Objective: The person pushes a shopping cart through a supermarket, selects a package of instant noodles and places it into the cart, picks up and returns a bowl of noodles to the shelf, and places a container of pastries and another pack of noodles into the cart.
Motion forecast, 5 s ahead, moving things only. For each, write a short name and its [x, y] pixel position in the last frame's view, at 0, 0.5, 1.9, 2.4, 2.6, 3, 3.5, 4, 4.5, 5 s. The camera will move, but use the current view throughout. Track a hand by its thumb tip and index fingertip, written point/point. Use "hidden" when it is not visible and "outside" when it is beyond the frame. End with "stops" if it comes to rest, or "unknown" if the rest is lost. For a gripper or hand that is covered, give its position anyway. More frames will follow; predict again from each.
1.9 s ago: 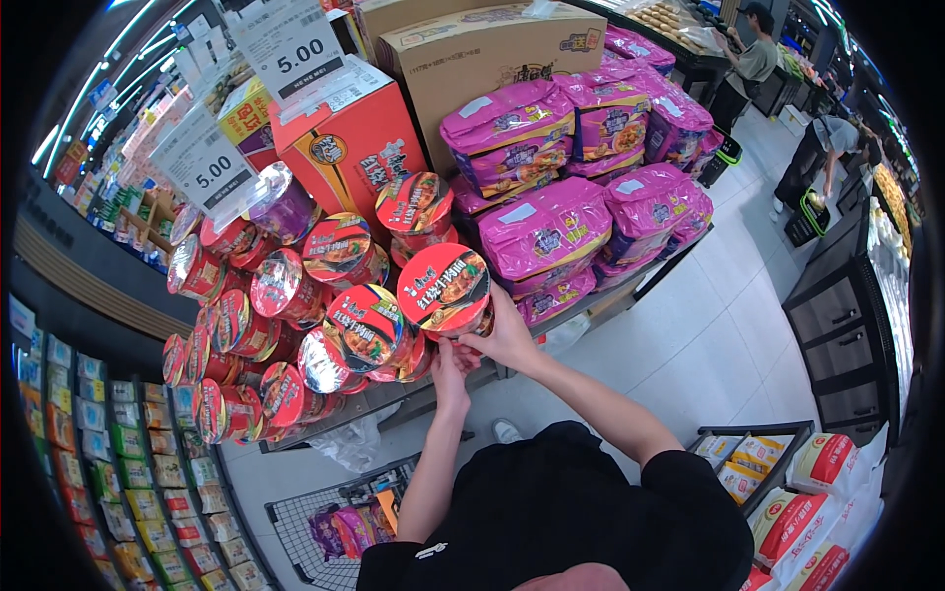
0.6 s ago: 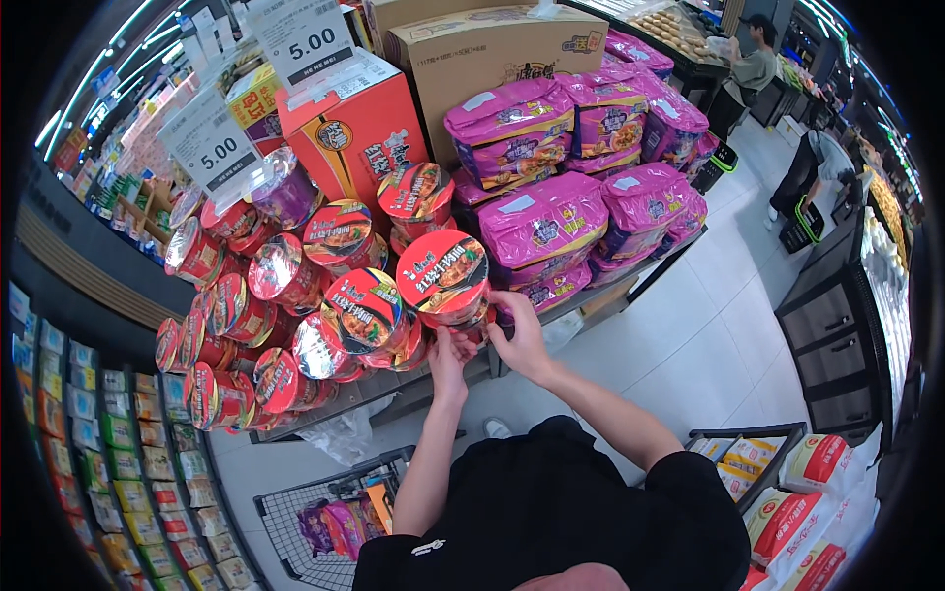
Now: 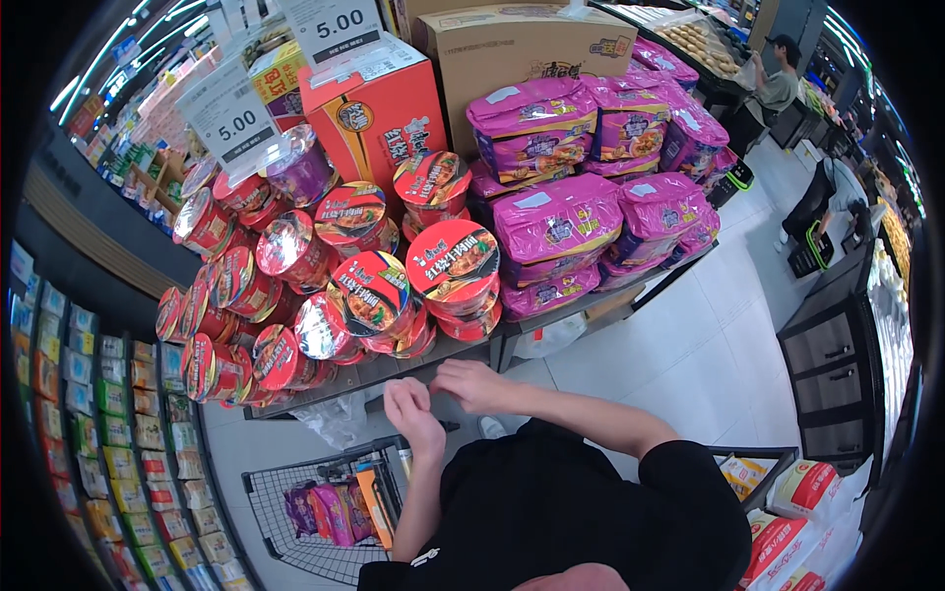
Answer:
wire shopping cart with gold handle: [325, 505] [325, 505] [356, 522] [325, 525] [306, 530] [283, 526] [252, 511] [215, 489] [194, 471] [172, 452]
left hand: [397, 381]/[410, 397] [380, 497]/[378, 495] [433, 554]/[436, 568] [406, 555]/[406, 565] [392, 558]/[393, 568] [365, 557]/[364, 563] [325, 553]/[325, 561] [282, 543]/[282, 550] [253, 536]/[252, 540] [220, 515]/[220, 517]
right hand: [452, 394]/[440, 388] [447, 449]/[406, 441] [422, 462]/[387, 463] [389, 461]/[375, 459] [375, 463]/[370, 459] [356, 466]/[354, 460] [326, 468]/[324, 462] [297, 475]/[297, 467] [271, 479]/[278, 467] [245, 472]/[254, 462]

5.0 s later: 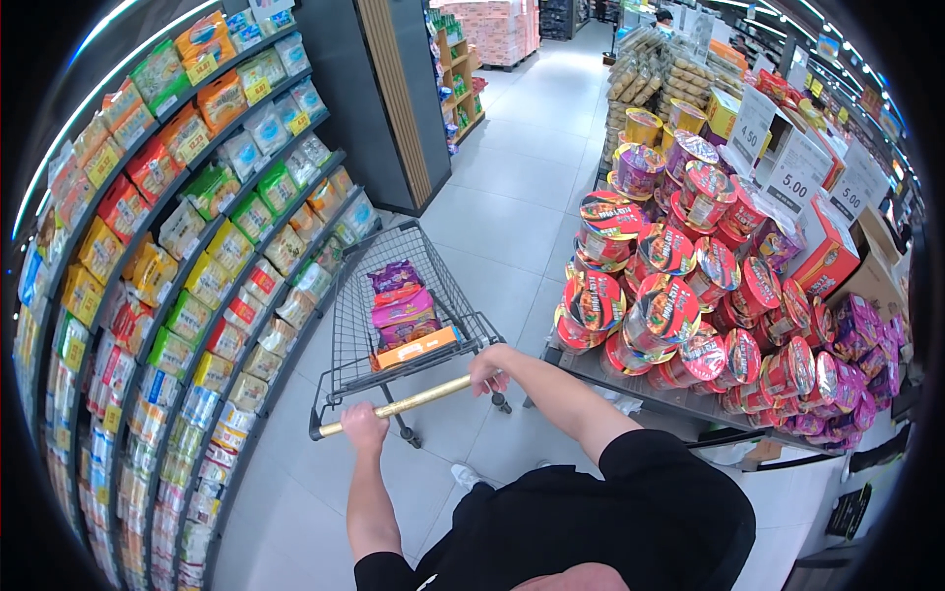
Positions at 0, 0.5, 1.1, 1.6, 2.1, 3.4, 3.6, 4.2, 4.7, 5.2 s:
wire shopping cart with gold handle: [402, 318] [406, 282] [433, 238] [455, 203] [470, 179] [502, 143] [505, 139] [515, 128] [522, 117] [528, 110]
left hand: [377, 412]/[375, 415] [360, 363]/[357, 365] [376, 305]/[373, 306] [398, 257]/[396, 258] [418, 223]/[415, 224] [445, 170]/[443, 172] [450, 164]/[448, 166] [463, 153]/[461, 154] [478, 139]/[476, 139] [490, 129]/[489, 130]
right hand: [478, 399]/[489, 394] [455, 374]/[466, 370] [467, 319]/[467, 314] [483, 270]/[484, 263] [493, 235]/[495, 229] [527, 187]/[530, 188] [529, 183]/[532, 184] [539, 164]/[540, 166] [546, 147]/[547, 148] [553, 139]/[554, 140]

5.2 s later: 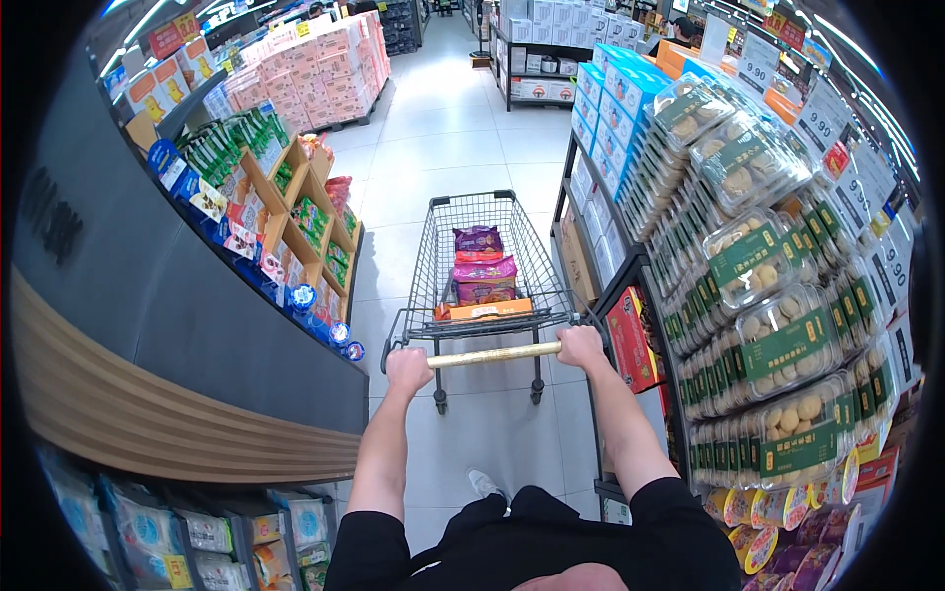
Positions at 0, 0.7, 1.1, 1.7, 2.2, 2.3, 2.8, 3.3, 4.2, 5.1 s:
wire shopping cart with gold handle: [481, 275] [485, 220] [486, 193] [479, 166] [475, 146] [475, 144] [476, 134] [480, 121] [489, 113] [493, 117]
left hand: [423, 366]/[421, 364] [434, 307]/[427, 306] [432, 271]/[428, 271] [430, 230]/[427, 231] [427, 197]/[425, 197] [427, 193]/[425, 193] [429, 176]/[427, 176] [435, 159]/[433, 158] [427, 138]/[425, 137] [432, 133]/[430, 132]
right hand: [564, 350]/[564, 345] [557, 289]/[557, 285] [550, 250]/[549, 246] [538, 215]/[539, 212] [527, 194]/[529, 191] [525, 192]/[528, 189] [521, 179]/[523, 176] [520, 161]/[523, 158] [499, 150]/[502, 148] [485, 158]/[490, 156]

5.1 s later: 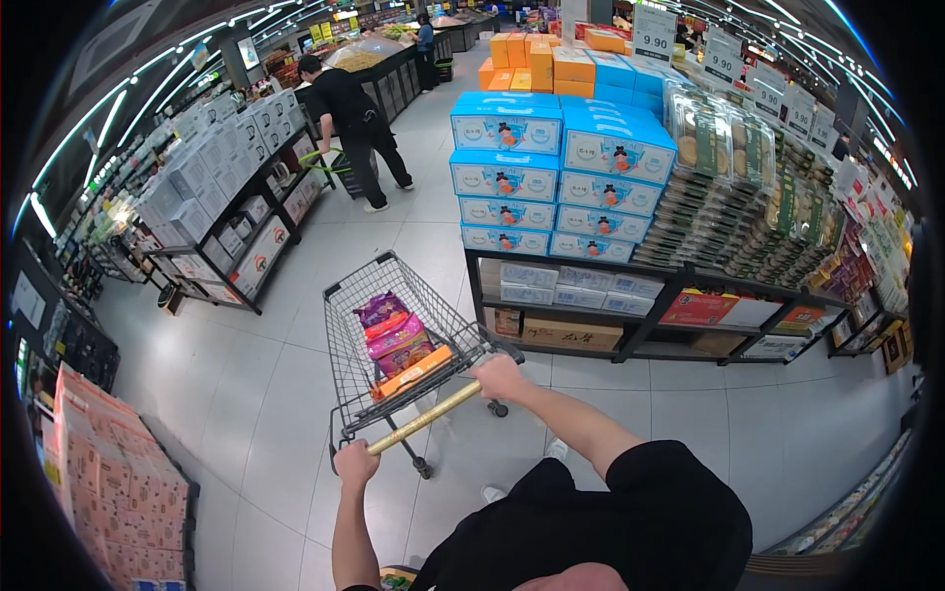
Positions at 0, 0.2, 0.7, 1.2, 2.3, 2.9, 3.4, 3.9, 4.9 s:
wire shopping cart with gold handle: [397, 343] [406, 347] [422, 353] [428, 356] [426, 363] [428, 361] [429, 356] [432, 361] [429, 348]
left hand: [375, 451]/[366, 453] [394, 463]/[379, 462] [410, 480]/[390, 477] [396, 487]/[377, 481] [372, 474]/[366, 477] [522, 409]/[512, 404] [511, 399]/[502, 406] [519, 392]/[513, 399] [491, 350]/[500, 366]
right hand: [485, 388]/[483, 380] [499, 394]/[497, 385] [518, 416]/[517, 407] [514, 439]/[514, 433] [502, 452]/[499, 442] [646, 506]/[644, 509] [650, 520]/[646, 525] [656, 487]/[652, 490] [664, 436]/[663, 441]

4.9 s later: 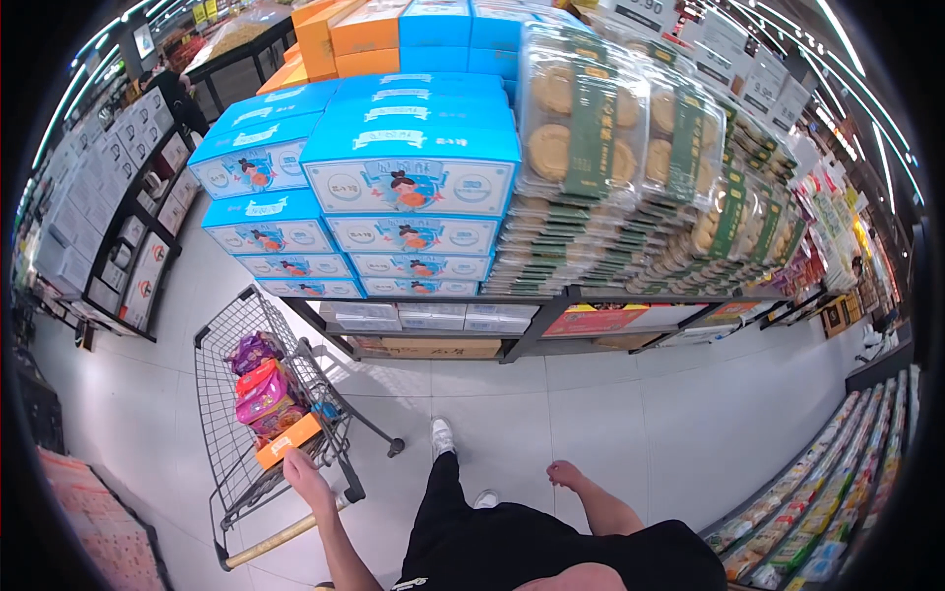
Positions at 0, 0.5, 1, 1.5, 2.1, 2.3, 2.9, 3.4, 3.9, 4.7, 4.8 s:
clear pastry container with green label: [583, 118] [583, 118] [583, 118] [583, 118] [583, 118] [583, 118] [566, 125] [564, 123] [614, 158] [673, 266] [680, 271]
left hand: [295, 448]/[308, 464] [392, 325]/[388, 320] [515, 264]/[521, 269] [553, 200]/[565, 212] [546, 221]/[544, 212] [505, 209]/[483, 193] [483, 217]/[455, 206] [481, 203]/[477, 200] [521, 237]/[480, 212] [633, 324]/[595, 297] [643, 329]/[602, 301]
right hand: [548, 472]/[548, 475] [543, 410]/[542, 412] [589, 445]/[588, 449] [612, 405]/[609, 408] [612, 338]/[604, 336] [633, 276]/[622, 261] [598, 188]/[606, 183] [596, 191]/[605, 178] [638, 239]/[643, 223] [671, 311]/[652, 283] [680, 307]/[652, 285]

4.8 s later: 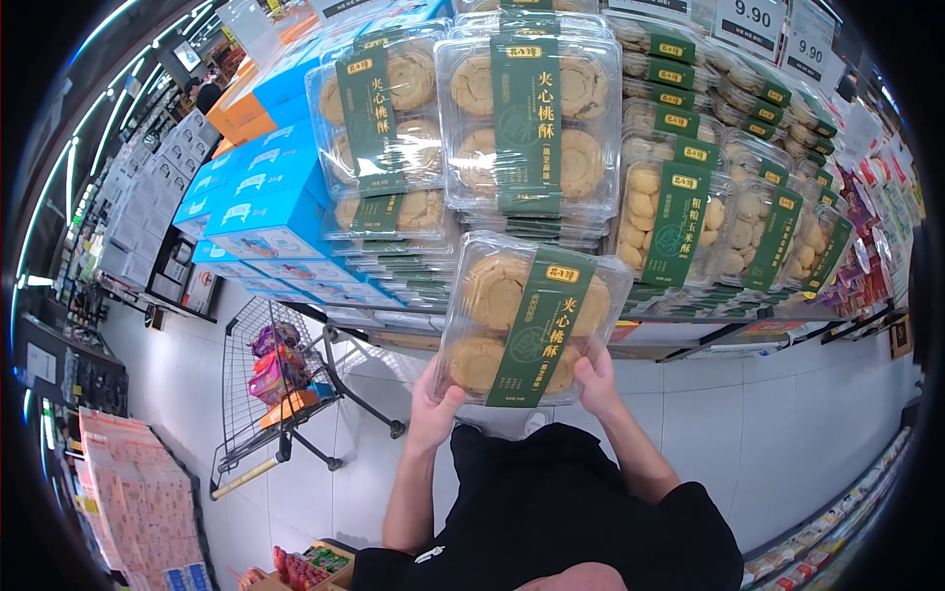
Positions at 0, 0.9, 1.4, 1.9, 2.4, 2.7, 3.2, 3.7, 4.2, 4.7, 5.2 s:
clear pastry container with green label: [532, 325] [540, 410] [376, 492] [343, 538] [298, 513] [262, 465] [251, 419] [241, 400] [222, 410] [228, 400] [221, 379]
left hand: [459, 393]/[459, 342] [489, 487]/[503, 424] [372, 510]/[377, 484] [347, 549]/[348, 525] [302, 535]/[306, 507] [261, 498]/[272, 473] [246, 457]/[261, 442] [238, 432]/[248, 419] [231, 436]/[232, 422] [234, 440]/[238, 423] [225, 406]/[220, 390]
right hand: [578, 363]/[568, 321] [572, 391]/[529, 391] [434, 479]/[430, 457] [371, 508]/[368, 487] [328, 480]/[329, 466] [292, 435]/[291, 425] [285, 401]/[286, 397] [284, 388]/[283, 387] [261, 388]/[261, 390] [259, 386]/[265, 378] [258, 377]/[256, 365]

